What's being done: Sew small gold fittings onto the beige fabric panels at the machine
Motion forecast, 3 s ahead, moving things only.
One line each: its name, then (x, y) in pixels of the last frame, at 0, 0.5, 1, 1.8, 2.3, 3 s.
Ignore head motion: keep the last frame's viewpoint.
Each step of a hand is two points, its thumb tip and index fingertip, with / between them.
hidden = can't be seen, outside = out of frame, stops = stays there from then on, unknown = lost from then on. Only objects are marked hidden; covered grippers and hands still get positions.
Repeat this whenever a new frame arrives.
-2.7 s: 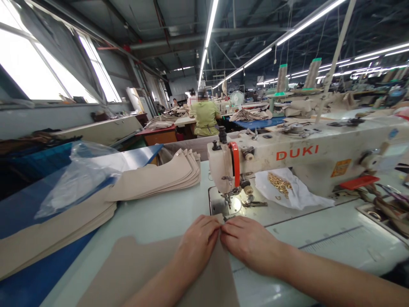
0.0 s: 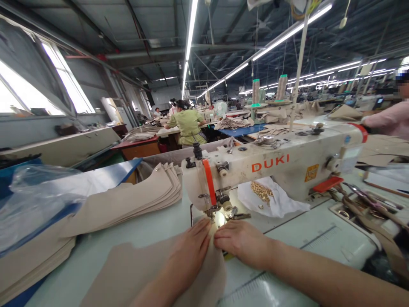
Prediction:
beige fabric panel: (157, 273) (159, 269) (161, 269) outside (122, 185) (119, 208)
beige fabric panel: (29, 256) (29, 256) (29, 256) (29, 256) (29, 256) outside
beige tab with gold ring: (213, 223) (212, 222) (212, 220) (196, 245) hidden hidden
right hand: (218, 251)/(219, 250) (219, 248)/(219, 247) (218, 248)/(217, 248) (212, 277)/(206, 275) (214, 262)/(204, 265) (216, 264)/(206, 268)

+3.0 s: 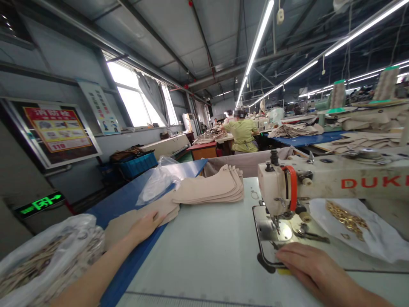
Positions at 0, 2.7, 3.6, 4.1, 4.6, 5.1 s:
beige fabric panel: (137, 222) (224, 268) (250, 257) (264, 251) (218, 254) (218, 254)
small beige fabric strip: hidden (204, 236) (241, 235) (263, 234) (268, 241) (267, 238)
small gold ring fitting: hidden hidden hidden (336, 214) (300, 238) (279, 238)
left hand: (163, 214)/(159, 214) (197, 241)/(201, 234) unknown
right hand: (289, 263)/(276, 262) outside/(249, 267) unknown

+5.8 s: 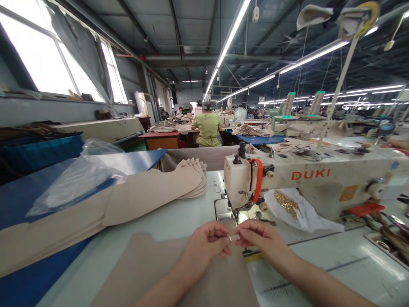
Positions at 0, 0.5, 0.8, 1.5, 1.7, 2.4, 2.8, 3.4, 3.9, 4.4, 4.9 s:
beige fabric panel: (166, 269) (166, 269) (166, 269) (166, 269) (166, 269) (166, 269) (166, 269) (169, 278) (170, 284) (173, 280) (173, 272)
small beige fabric strip: (231, 239) (228, 238) (229, 239) (228, 238) (230, 238) (230, 238) (234, 242) (232, 235) (235, 231) (237, 241) (236, 239)
small gold ring fitting: (237, 236) (232, 235) (231, 240) (230, 238) (231, 238) (228, 238) (232, 241) (229, 239) hidden hidden hidden
left hand: (236, 240)/(228, 236) (234, 236)/(230, 236) (229, 245)/(228, 244) (231, 241)/(225, 241) (234, 241)/(225, 239) (229, 241)/(225, 240) (232, 239)/(231, 240) (223, 252)/(228, 235) (233, 240)/(236, 249) stops
right hand: (237, 234)/(234, 237) (232, 236)/(232, 236) (231, 245)/(230, 238) (234, 239)/(235, 245) (233, 240)/(236, 246) (235, 240)/(236, 242) (241, 245)/(241, 247) (238, 242)/(241, 247) (239, 240)/(243, 245) (260, 271)/(252, 268) (241, 268)/(242, 267)

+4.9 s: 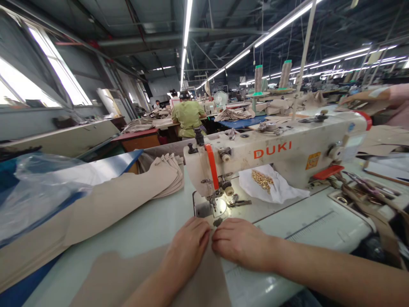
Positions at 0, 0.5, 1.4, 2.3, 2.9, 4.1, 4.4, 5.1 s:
beige fabric panel: (147, 276) (150, 271) (149, 273) (145, 283) (149, 276) (165, 239) (165, 241) (162, 250)
small beige fabric strip: (212, 229) (212, 228) (212, 227) (211, 226) (212, 222) (214, 206) (214, 206) hidden
left hand: (207, 231)/(210, 239) (210, 229)/(213, 237) (209, 229)/(213, 236) (207, 231)/(214, 234) (209, 227)/(215, 231) (211, 208)/(216, 211) (210, 207)/(216, 211) (209, 216)/(215, 211)
right hand: (216, 254)/(218, 253) (215, 252)/(217, 253) (217, 250)/(216, 246) (216, 245)/(216, 245) (218, 241)/(220, 241) (219, 220)/(220, 220) (220, 221)/(218, 220) (219, 229)/(221, 229)

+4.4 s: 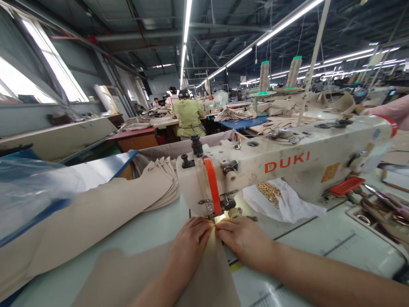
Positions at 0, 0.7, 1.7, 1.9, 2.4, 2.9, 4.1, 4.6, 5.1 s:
beige fabric panel: (152, 275) (147, 295) (148, 282) (148, 284) outside hidden (111, 205) (105, 199) (104, 207)
left hand: (209, 225)/(216, 230) (208, 237)/(216, 229) (207, 234)/(214, 225) (207, 233)/(215, 224) outside/(202, 263) unknown
right hand: (221, 242)/(219, 240) (220, 254)/(222, 253) (220, 252)/(221, 250) (220, 251)/(220, 248) (211, 290)/(211, 288) (214, 279)/(199, 265) (213, 271)/(202, 267) unknown

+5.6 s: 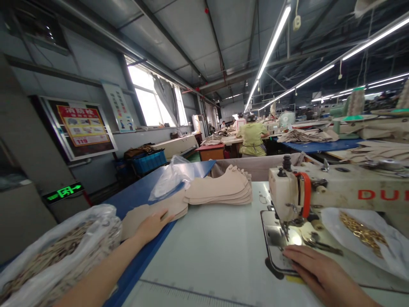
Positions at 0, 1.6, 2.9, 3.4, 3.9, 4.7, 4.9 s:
beige fabric panel: (152, 215) (227, 280) (225, 274) (236, 250) (252, 253) (276, 256) (274, 262)
right hand: (295, 266)/(281, 255) outside/(253, 283) outside/(254, 274) outside/(257, 274) (358, 226)/(354, 232) (358, 223)/(350, 224) (355, 227)/(348, 231)

